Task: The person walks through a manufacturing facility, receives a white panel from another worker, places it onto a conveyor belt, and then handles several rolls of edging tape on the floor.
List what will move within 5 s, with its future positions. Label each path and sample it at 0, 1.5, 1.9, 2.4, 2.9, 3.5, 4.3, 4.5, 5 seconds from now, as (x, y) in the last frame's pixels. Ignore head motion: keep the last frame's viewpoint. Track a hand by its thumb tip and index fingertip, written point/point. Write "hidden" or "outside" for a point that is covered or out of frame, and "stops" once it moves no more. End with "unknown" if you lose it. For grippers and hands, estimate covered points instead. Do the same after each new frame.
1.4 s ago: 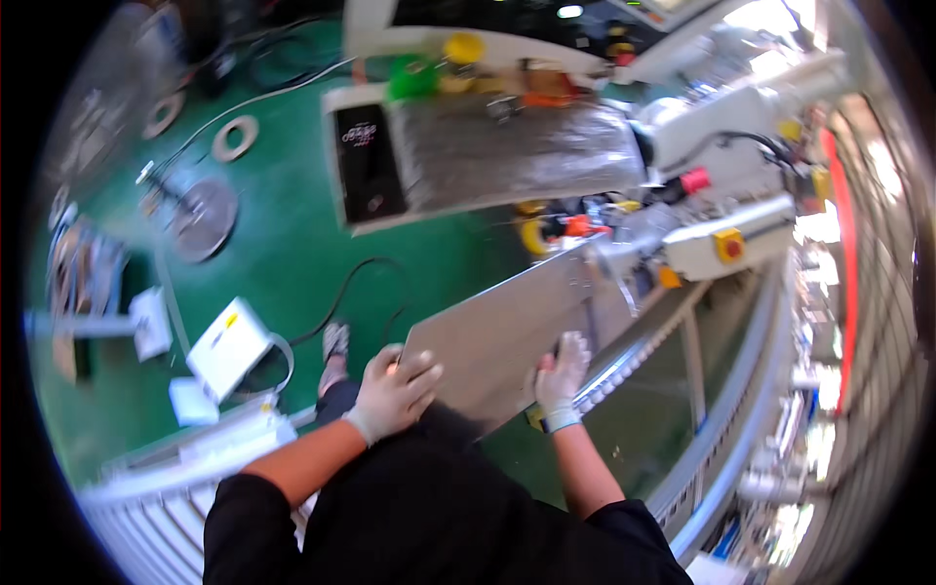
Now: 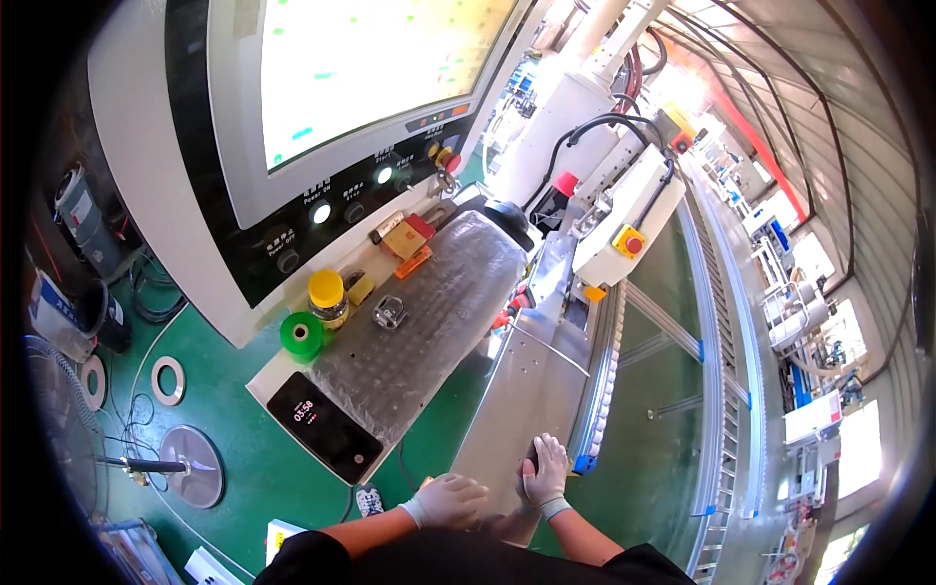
white panel with PET-G printed film: (519, 424) (520, 430) (580, 428) (649, 412) hidden hidden hidden hidden hidden
left hand: (477, 514)/(482, 502) (476, 513)/(482, 502) (505, 499)/(500, 498) (643, 544)/(640, 540) (702, 529)/(700, 529) (675, 508)/(669, 502) (756, 503)/(759, 494) (756, 488)/(759, 478) (755, 474)/(759, 463)
right hand: (527, 462)/(537, 441) (527, 464)/(538, 442) (522, 519)/(527, 498) (636, 562)/(635, 559) outside outside outside outside (754, 516)/(753, 515)

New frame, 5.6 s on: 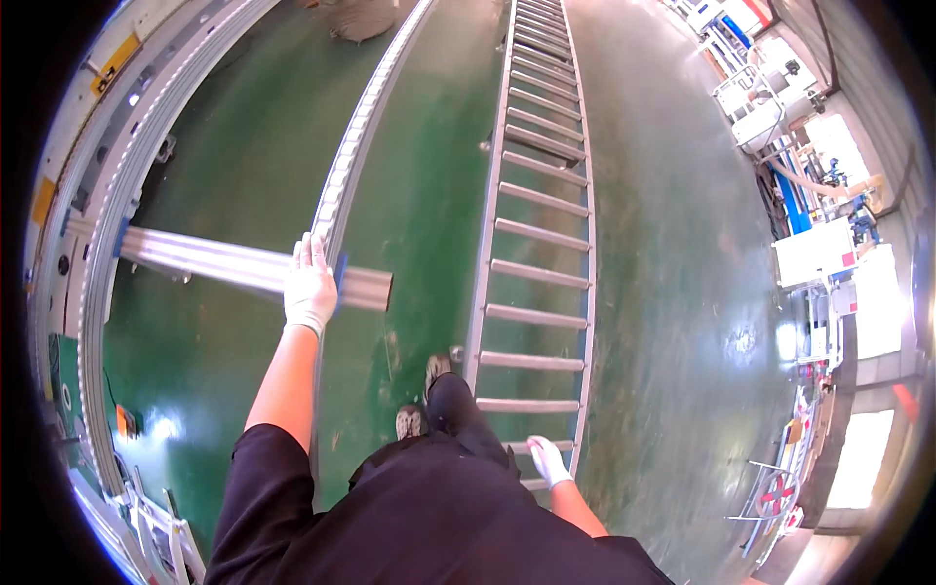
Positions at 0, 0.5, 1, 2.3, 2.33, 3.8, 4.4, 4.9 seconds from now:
left hand: (325, 269)/(314, 237) (366, 120)/(349, 99) (414, 42)/(397, 35) outside outside outside outside outside
right hand: (528, 443)/(528, 440) (554, 259)/(556, 263) (543, 121)/(544, 128) (530, 7)/(530, 11) (530, 9)/(531, 14) outside outside outside

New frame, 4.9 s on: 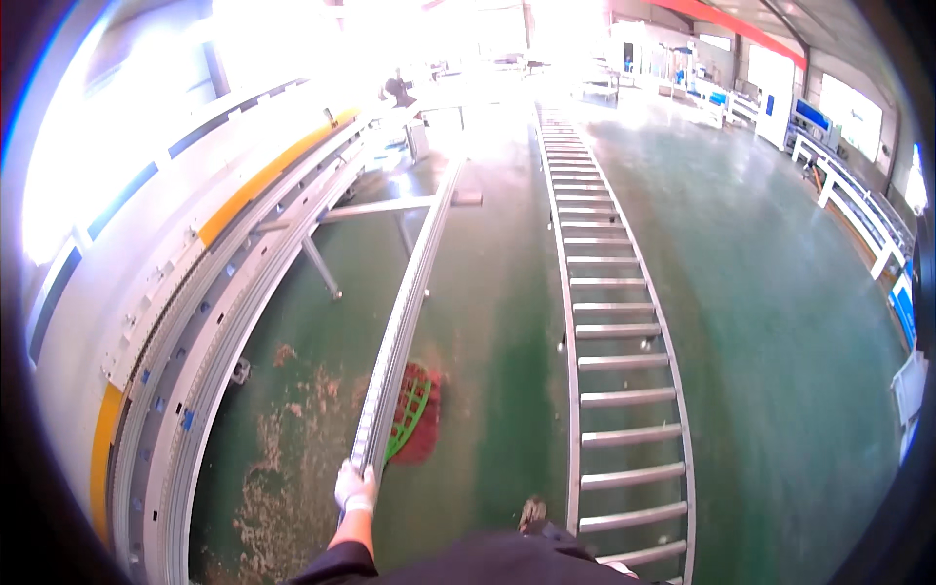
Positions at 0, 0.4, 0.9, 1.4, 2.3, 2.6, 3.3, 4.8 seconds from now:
left hand: (370, 469)/(348, 464) (400, 380)/(380, 383) (441, 221)/(428, 224) (453, 184)/(444, 187) (471, 134)/(464, 135) (474, 126)/(468, 126) (481, 105)/(477, 105) (489, 88)/(486, 89)
right hand: (601, 566)/(604, 571) (608, 343)/(606, 349) (584, 312)/(588, 320) (555, 204)/(559, 210) (554, 176)/(560, 179) (540, 131)/(542, 134) (547, 130)/(549, 134) (514, 97)/(516, 98)

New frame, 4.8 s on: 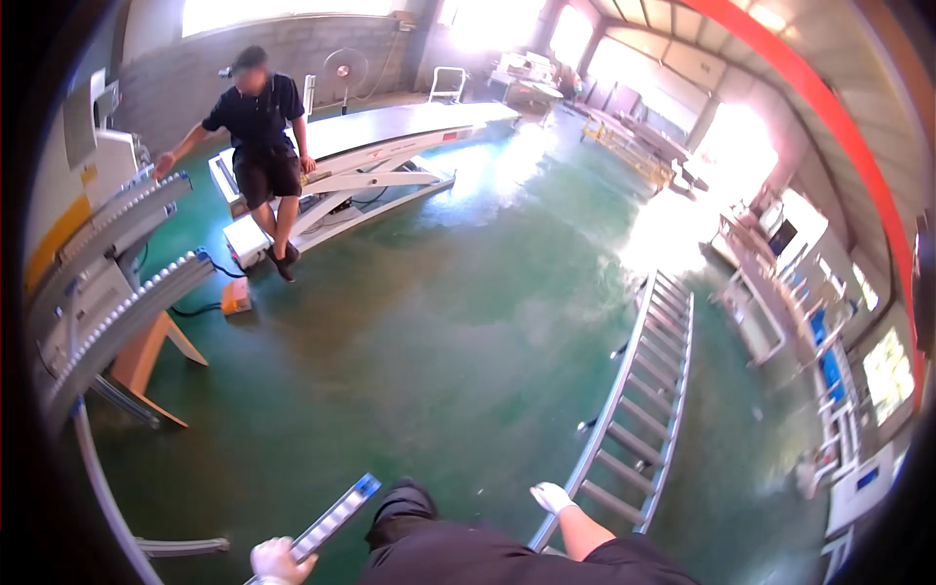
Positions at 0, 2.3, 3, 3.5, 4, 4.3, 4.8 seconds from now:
white panel with drilled holes and printed film: hidden hidden (149, 174) (149, 174) (182, 193) (183, 184) (187, 172)
left hand: (313, 563)/(294, 553) (185, 276)/(180, 279) (190, 281)/(189, 288) (190, 279)/(188, 287) (188, 273)/(185, 282) (167, 195)/(163, 207) (154, 159)/(148, 172)
right hand: (530, 491)/(536, 495) (252, 204)/(250, 208) (222, 187)/(219, 196) (211, 168)/(209, 177) (199, 161)/(195, 167) (195, 151)/(190, 158) (195, 130)/(185, 149)

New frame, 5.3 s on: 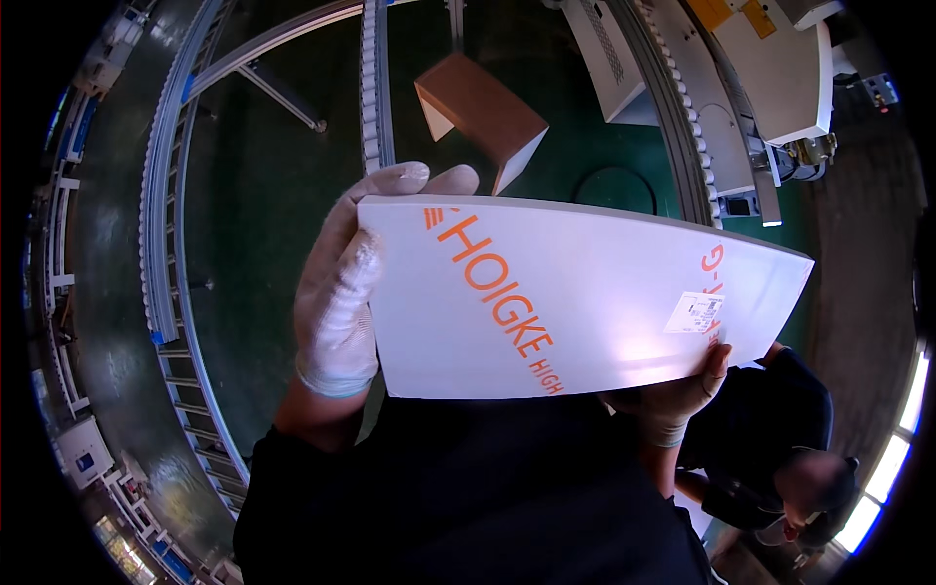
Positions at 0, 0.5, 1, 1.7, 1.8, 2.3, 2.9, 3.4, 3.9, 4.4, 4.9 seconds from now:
white panel with drilled holes and printed film: (585, 300) (596, 303) (596, 293) (582, 265) (550, 257) (473, 183) (475, 186) (523, 222) (506, 214) (522, 225) (435, 293)
white panel with PET-G printed film: hidden hidden hidden hidden hidden hidden hidden hidden (774, 164) (775, 218) (757, 196)
left hand: (359, 236)/(410, 171) (417, 263)/(443, 166) (425, 256)/(443, 173) (410, 201)/(412, 193) (428, 208)/(426, 207) (445, 229)/(469, 261) (538, 272)/(545, 311) (580, 268)/(590, 337) (561, 273)/(575, 327) (551, 283)/(573, 330) (435, 321)/(486, 363)
right hand: (729, 351)/(692, 298) (715, 360)/(682, 310) (712, 358)/(687, 306) (661, 307)/(631, 278) (624, 287)/(590, 264) (483, 271)/(524, 193) (625, 214)/(596, 181) (663, 261)/(644, 232) (736, 273)/(733, 258) (762, 235)/(750, 223) (756, 259)/(750, 235)

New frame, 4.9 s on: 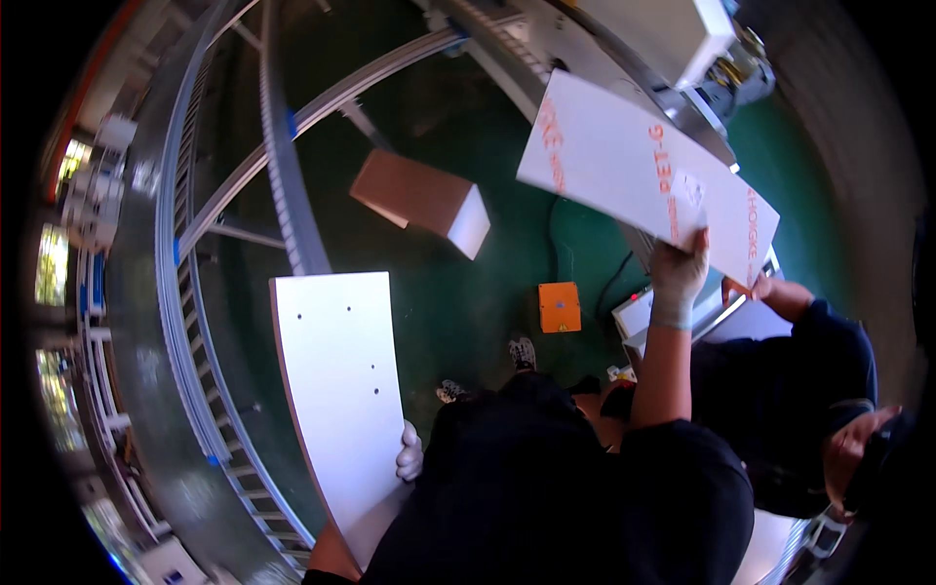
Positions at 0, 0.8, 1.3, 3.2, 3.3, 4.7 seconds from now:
white panel with drilled holes and printed film: (344, 398) (300, 518) (242, 509) (145, 255) (146, 250) (174, 97)
white panel with PET-G printed film: (654, 173) (256, 376) (217, 408) (156, 209) (156, 205) (191, 62)
left hand: (364, 414)/(408, 441) (313, 521)/(326, 521) (249, 515)/(257, 512) (141, 267)/(144, 271) (142, 263)/(145, 266) (167, 104)/(169, 105)
right hand: (706, 232)/(694, 208) (229, 339)/(234, 328) (205, 369)/(211, 369) (177, 185)/(185, 188) (178, 181)/(185, 184) (207, 52)/(212, 55)

